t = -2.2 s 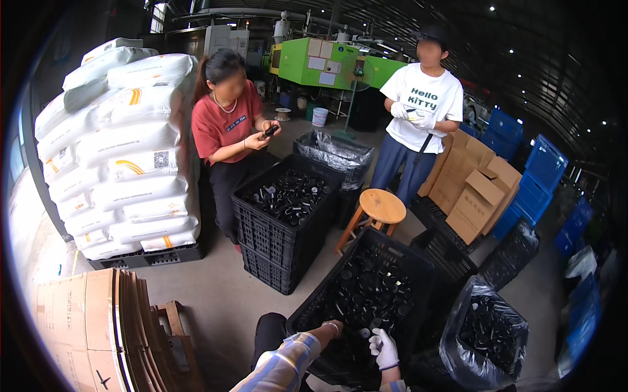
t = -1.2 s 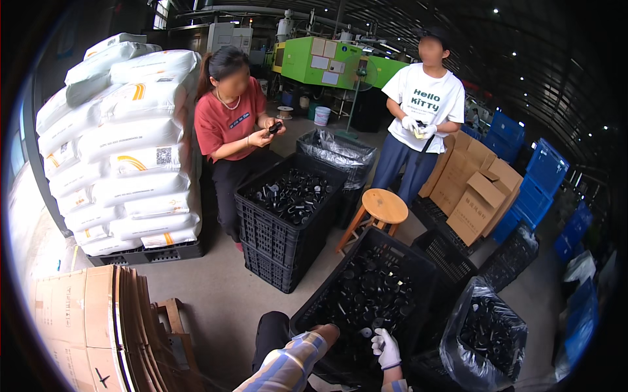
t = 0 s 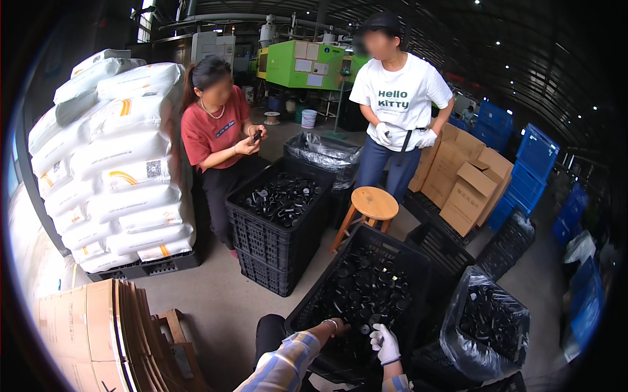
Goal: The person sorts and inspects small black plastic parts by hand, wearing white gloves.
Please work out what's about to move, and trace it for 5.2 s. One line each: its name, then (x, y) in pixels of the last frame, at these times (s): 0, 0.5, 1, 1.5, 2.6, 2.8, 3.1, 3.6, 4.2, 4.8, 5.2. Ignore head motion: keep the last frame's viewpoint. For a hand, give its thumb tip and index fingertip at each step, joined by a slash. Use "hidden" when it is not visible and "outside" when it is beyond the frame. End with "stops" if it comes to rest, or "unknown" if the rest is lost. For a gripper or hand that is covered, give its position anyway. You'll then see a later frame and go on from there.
black plastic caster part: (256, 136) (256, 136) (256, 136) (256, 136) (256, 136) (256, 136) (256, 136) (256, 136) (256, 136) (256, 136) (262, 174)
left hand: (346, 330)/(339, 333) (332, 329)/(328, 327) (328, 337)/(324, 336) (337, 332)/(333, 332) (334, 339)/(330, 338) (330, 341)/(327, 340) (332, 338)/(329, 337) (331, 339)/(328, 338) (338, 338)/(334, 336) (337, 265)/(339, 265) (252, 179)/(247, 180)

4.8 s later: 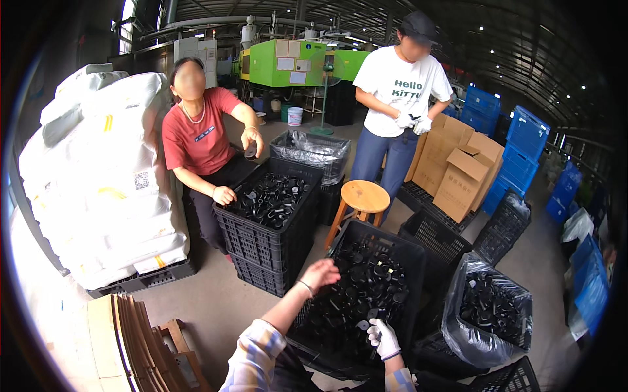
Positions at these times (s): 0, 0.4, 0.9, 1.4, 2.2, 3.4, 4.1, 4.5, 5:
small trimming knife: (385, 319) (384, 319) (389, 299) (400, 291) (398, 285) (393, 293) (400, 294) (373, 319) (379, 317)
black plastic caster part: (250, 150) (219, 179) (325, 263) (373, 298) (373, 294) (370, 287) (358, 297) (353, 317) (359, 317)
left hand: (326, 263)/(328, 262) (230, 183)/(227, 185) (324, 268)/(324, 250) (365, 308)/(367, 294) (370, 304)/(370, 299) (359, 289)/(366, 281) (355, 299)/(356, 295) (350, 316)/(349, 313) (354, 319)/(352, 315)
right hand: (379, 319)/(372, 322) (378, 320)/(371, 323) (383, 299)/(373, 295) (385, 292)/(384, 286) (385, 285)/(382, 283) (383, 300)/(381, 292) (387, 299)/(389, 290) (363, 325)/(361, 323) (368, 319)/(368, 316)

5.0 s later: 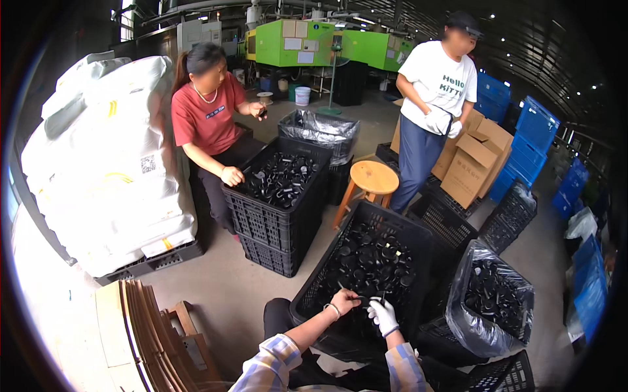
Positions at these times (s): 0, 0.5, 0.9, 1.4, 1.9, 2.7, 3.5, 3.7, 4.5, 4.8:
small trimming knife: (383, 301) (374, 301) (373, 300) (373, 302) (364, 303) (338, 172) (384, 318) (382, 324) (386, 307) (387, 298)
black plastic caster part: (363, 300) (349, 293) (341, 271) (317, 251) (347, 304) (326, 157) hidden hidden hidden hidden
black plastic caster part: hidden hidden hidden hidden hidden hidden hidden hidden (361, 271) (378, 286)
left hand: (358, 302)/(356, 298) (343, 293)/(343, 291) (338, 275)/(336, 275) (310, 252)/(310, 253) (345, 303)/(348, 296) (347, 344)/(344, 338) (323, 328)/(327, 321) (320, 306)/(321, 299) (362, 285)/(354, 271) (375, 303)/(367, 282)
right hand: (371, 302)/(371, 299) (367, 299)/(365, 301) (364, 299)/(362, 301) (364, 301)/(362, 301) (354, 309)/(350, 304) (334, 156)/(328, 162) (384, 296)/(372, 297) (392, 304)/(383, 302) (378, 305)/(374, 302) (376, 297)/(378, 291)

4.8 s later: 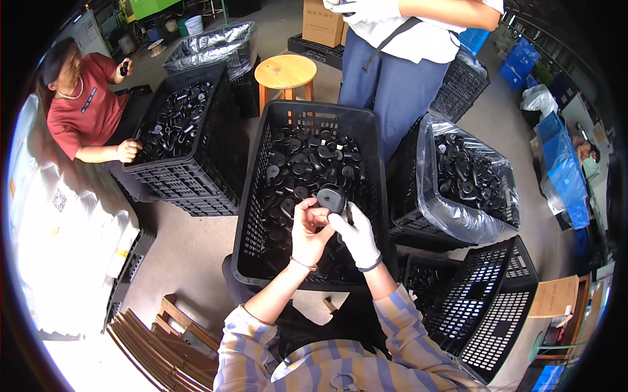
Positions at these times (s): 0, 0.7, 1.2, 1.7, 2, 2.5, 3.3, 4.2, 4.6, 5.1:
small trimming knife: (348, 214) (367, 215) (357, 219) (395, 223) (413, 226) (395, 226) (353, 223) (354, 227) (367, 231) (348, 244)
black plastic caster part: (332, 201) (337, 215) (330, 220) (455, 194) hidden hidden hidden hidden hidden hidden
black plastic caster part: hidden hidden hidden (329, 229) (338, 231) (360, 244) (337, 245) (335, 247) (322, 239) (312, 242)
left hand: (335, 224)/(316, 200) (329, 230)/(326, 214) (318, 230)/(318, 222) (311, 232)/(311, 232) (323, 237)/(321, 227) (352, 254)/(353, 240) (330, 245)/(329, 242) (329, 256)/(329, 245) (325, 253)/(321, 236) (318, 256)/(312, 232)
right hand: (333, 216)/(334, 206) (350, 223)/(346, 213) (341, 229)/(337, 217) (450, 200)/(452, 192) (405, 229)/(399, 219) (378, 231)/(376, 216) (341, 230)/(343, 216) (346, 232)/(341, 237) (372, 245)/(366, 240) (357, 252)/(356, 241)

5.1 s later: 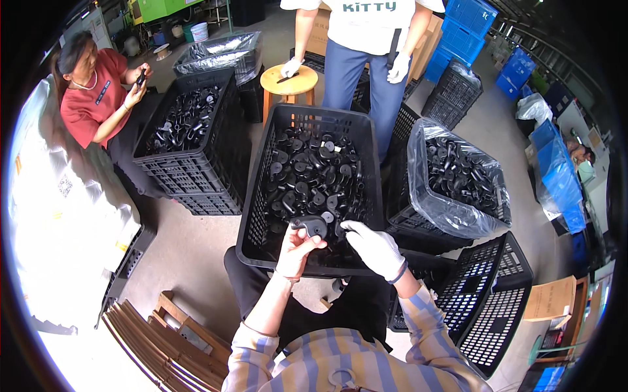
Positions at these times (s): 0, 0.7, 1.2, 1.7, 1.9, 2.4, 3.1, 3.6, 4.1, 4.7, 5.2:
small trimming knife: (345, 228) (350, 230) (360, 227) (359, 225) (362, 224) (368, 244) (368, 240) (365, 237) (364, 232) (356, 239) (334, 211)
black plastic caster part: (312, 226) (319, 225) (332, 234) (334, 236) (335, 236) (337, 239) (338, 241) (335, 243) (337, 233) (344, 220) (312, 214)
left hand: (318, 240)/(313, 218) (316, 236)/(315, 208) (329, 247)/(320, 221) (332, 249)/(328, 240) (334, 252)/(331, 243) (323, 249)/(329, 237) (326, 248)/(326, 235) (336, 256)/(327, 229) (335, 246)/(325, 225) (325, 254)/(316, 241) (308, 220)/(304, 210)
right hand: (354, 236)/(353, 226) (365, 240)/(365, 228) (349, 239)/(351, 216) (348, 237)/(345, 226) (348, 234)/(346, 227) (355, 251)/(349, 240) (357, 247)/(350, 236) (355, 243)/(350, 227) (351, 243)/(351, 227) (353, 221)/(342, 231) (326, 219)/(323, 209)

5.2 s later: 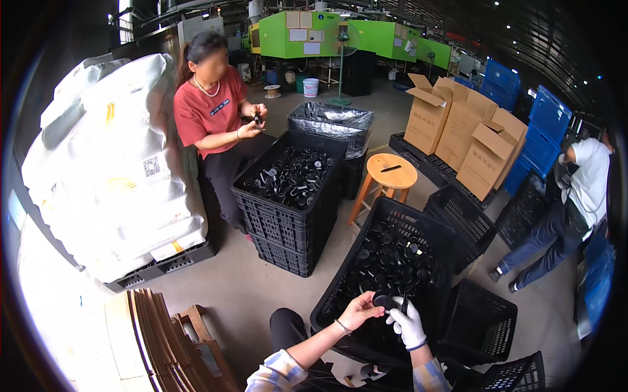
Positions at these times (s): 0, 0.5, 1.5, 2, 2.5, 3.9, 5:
black plastic caster part: (386, 303) (375, 281) hidden hidden hidden (348, 312) (289, 226)
black plastic caster part: hidden hidden hidden hidden (432, 384) (366, 290) (341, 188)
left hand: (380, 307)/(380, 297) (374, 283)/(373, 272) (336, 358)/(337, 344) (357, 350)/(352, 342) (388, 346)/(381, 345) (352, 312)/(354, 289) (289, 227)/(287, 223)
right hand: (395, 311)/(395, 301) (462, 310)/(466, 303) (402, 379)/(402, 381) (408, 375)/(407, 378) (435, 385)/(434, 381) (373, 308)/(378, 297) (343, 190)/(336, 190)

